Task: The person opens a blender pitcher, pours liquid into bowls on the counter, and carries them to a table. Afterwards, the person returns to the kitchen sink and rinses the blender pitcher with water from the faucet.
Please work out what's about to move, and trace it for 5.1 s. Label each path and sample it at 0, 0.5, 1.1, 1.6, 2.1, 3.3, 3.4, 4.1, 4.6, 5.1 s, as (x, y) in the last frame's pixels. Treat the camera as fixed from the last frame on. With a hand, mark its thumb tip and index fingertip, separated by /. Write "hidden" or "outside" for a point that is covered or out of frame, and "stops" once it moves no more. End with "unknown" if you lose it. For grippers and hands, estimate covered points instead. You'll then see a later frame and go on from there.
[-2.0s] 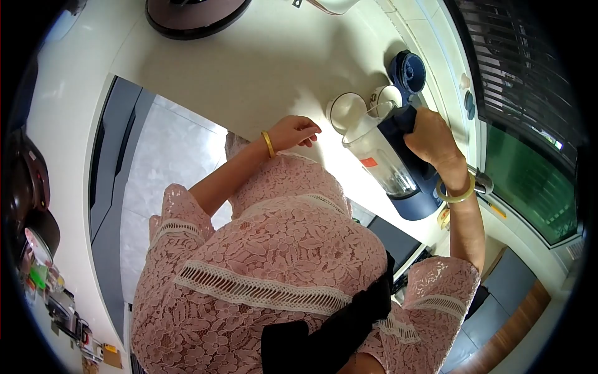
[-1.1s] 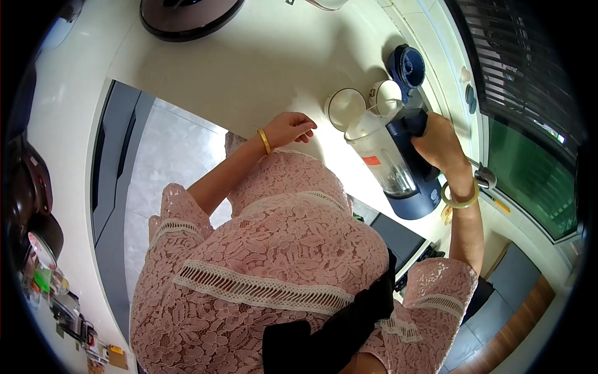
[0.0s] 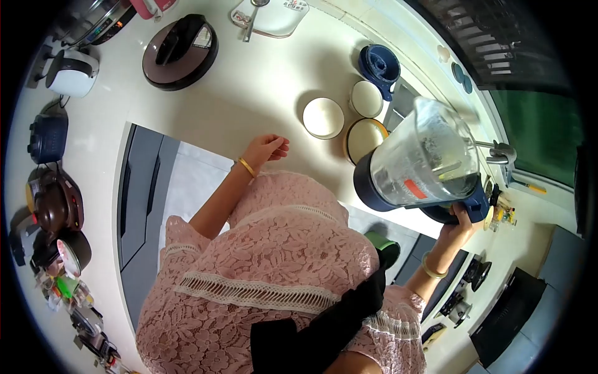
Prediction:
clear blender pitcher with blue handle and base: (416, 166) (335, 93) (226, 81) (233, 94) (236, 101) (226, 98) (228, 98) (242, 80) (277, 113) (313, 118)
left hand: (282, 138)/(288, 144) (237, 146)/(242, 147) (207, 169)/(214, 169) (217, 163)/(223, 163) (272, 157)/(266, 139) (232, 159)/(225, 152) (232, 156)/(220, 149) (214, 119)/(199, 104) (286, 118)/(275, 100) (341, 135)/(329, 114)
right hand: (457, 201)/(466, 194) (393, 132)/(402, 117) (256, 90)/(269, 79) (263, 129)/(278, 123) (286, 157)/(308, 126) (332, 182)/(333, 174) (324, 186)/(324, 177) (303, 190)/(304, 185) (297, 180)/(293, 168) (318, 186)/(309, 175)

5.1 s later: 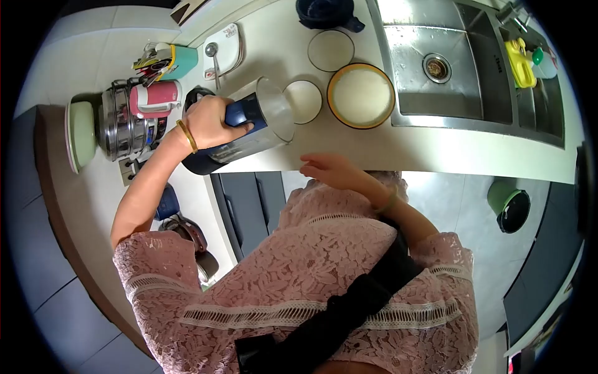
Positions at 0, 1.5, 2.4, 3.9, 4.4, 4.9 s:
clear blender pitcher with blue handle and base: (243, 123) (242, 113) (239, 111) hidden (230, 109) (230, 113)
left hand: (247, 129)/(231, 119) (258, 144)/(249, 134) (269, 144)/(253, 133) unknown
right hand: (304, 171)/(305, 161) (276, 148)/(275, 153) (278, 140)/(274, 147) unknown

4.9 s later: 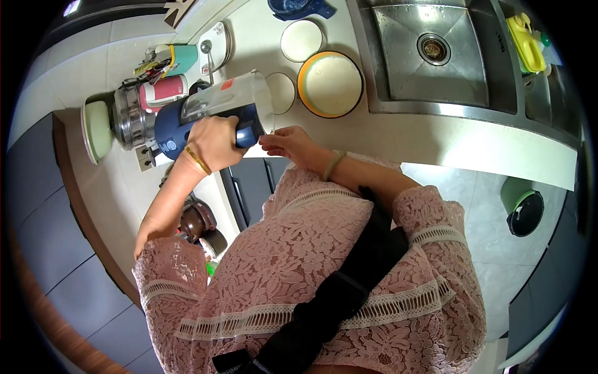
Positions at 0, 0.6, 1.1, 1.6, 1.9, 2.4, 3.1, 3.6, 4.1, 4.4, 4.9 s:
clear blender pitcher with blue handle and base: (217, 112) (218, 123) (213, 120) (217, 103) (227, 104) (223, 110) stops
large yellow-rimmed bowl: (330, 84) (330, 84) (330, 84) (330, 84) (330, 84) (330, 84) (342, 97) (336, 111) (302, 144) (270, 178) (236, 220)
left hand: (243, 145)/(230, 135) (209, 154)/(202, 146) (205, 146)/(201, 143) (216, 133)/(214, 132) (233, 142)/(228, 139) (230, 154)/(219, 148) (297, 145)/(303, 140) (333, 125)/(345, 121) (320, 142)/(333, 132) (303, 167)/(316, 153) (270, 207)/(280, 197)
right hand: (264, 136)/(263, 142) (247, 148)/(255, 139) (267, 159)/(266, 136) (309, 150)/(312, 144) (331, 141)/(334, 139) (377, 124)/(385, 120) (381, 114)/(383, 94) (386, 126)/(383, 102) (368, 148)/(363, 120) (339, 169)/(335, 139) (284, 208)/(284, 182)

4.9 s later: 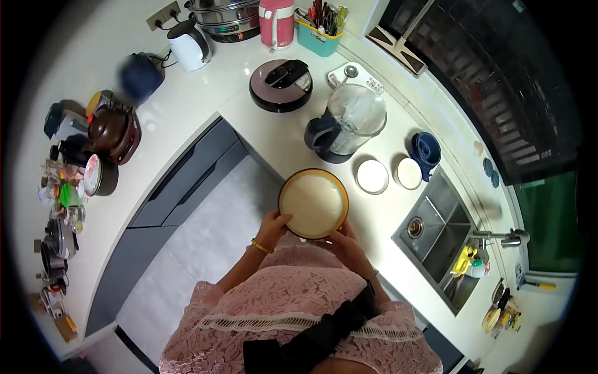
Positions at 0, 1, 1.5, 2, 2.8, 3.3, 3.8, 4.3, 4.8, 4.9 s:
large yellow-rimmed bowl: (313, 204) (248, 166) (262, 186) (299, 205) (332, 210) (327, 218) (321, 234) (306, 254) (271, 295) (269, 292)
small white bowl: (407, 173) (407, 173) (407, 173) (408, 169) (408, 171) (405, 191) (391, 216) (383, 221) (386, 241) (386, 241)
left hand: (290, 214)/(293, 213) (223, 189)/(230, 182) (231, 203)/(237, 194) (263, 227)/(266, 215) (296, 234)/(292, 221) (294, 241)/(290, 227) (289, 254)/(284, 242) (281, 265)/(284, 254) (265, 291)/(269, 278) (265, 295)/(269, 281)
right hand: (331, 231)/(333, 212) (319, 191)/(319, 194) (386, 206)/(402, 209) (395, 178)/(420, 159) (397, 182)/(416, 157) (393, 202)/(411, 173) (378, 228)/(391, 195) (372, 230)/(383, 197) (320, 238)/(314, 223) (300, 243)/(291, 235)

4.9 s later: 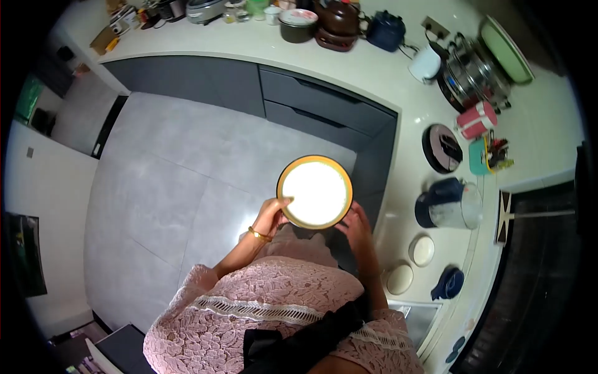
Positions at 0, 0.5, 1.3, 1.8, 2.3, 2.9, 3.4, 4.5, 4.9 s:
large yellow-rimmed bowl: (315, 192) (258, 182) (126, 145) (87, 119) (69, 112) (63, 106) (58, 111) (46, 123) (42, 132)
left hand: (286, 199)/(294, 201) (240, 201)/(248, 196) (119, 163)/(130, 160) (80, 132)/(89, 131) (64, 123)/(70, 122) (60, 116)/(64, 116) (55, 118)/(58, 118) (44, 128)/(46, 128) (40, 136)/(42, 136)
right hand: (352, 209)/(348, 201) (286, 177)/(277, 173) (134, 124)/(137, 129) (91, 103)/(95, 108) (72, 100)/(75, 103) (64, 96)/(66, 99) (59, 103)/(61, 104) (47, 118)/(48, 119) (42, 127)/(44, 128)

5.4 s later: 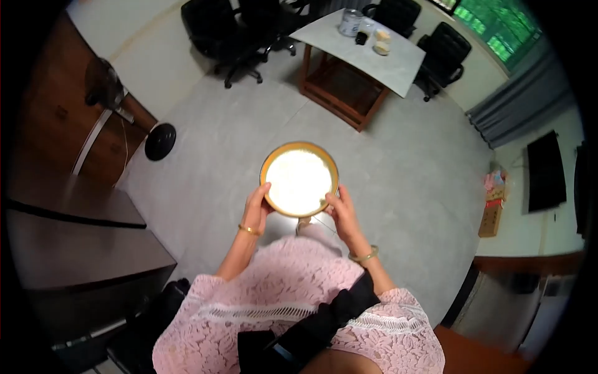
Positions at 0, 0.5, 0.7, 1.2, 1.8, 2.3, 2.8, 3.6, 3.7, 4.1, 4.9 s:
large yellow-rimmed bowl: (299, 180) (308, 66) (308, 45) (314, 11) (320, 4) (333, 7) (345, 12) (346, 19) (342, 23) (344, 7) hidden
large metal can: (350, 22) (350, 22) (350, 22) (350, 22) (350, 22) (350, 16) (358, 7) (358, 7) (358, 7) (358, 7) hidden
left hand: (266, 181)/(277, 182) (284, 73)/(292, 80) (287, 55)/(294, 62) (297, 21)/(298, 26) (307, 9)/(307, 12) (323, 9)/(322, 15) (336, 13)/(335, 18) (337, 19)/(339, 23) (333, 21)/(333, 25) (340, 37)/(334, 37) (422, 189)/(417, 190)
right hand: (327, 194)/(329, 182) (331, 79)/(328, 81) (327, 59)/(325, 63) (325, 22)/(326, 26) (339, 7)/outside (346, 9)/(351, 2) (341, 6)/(354, 3) (355, 20)/(372, 23) (354, 25)/(370, 28) (358, 34)/(370, 42) (375, 158)/(375, 171)

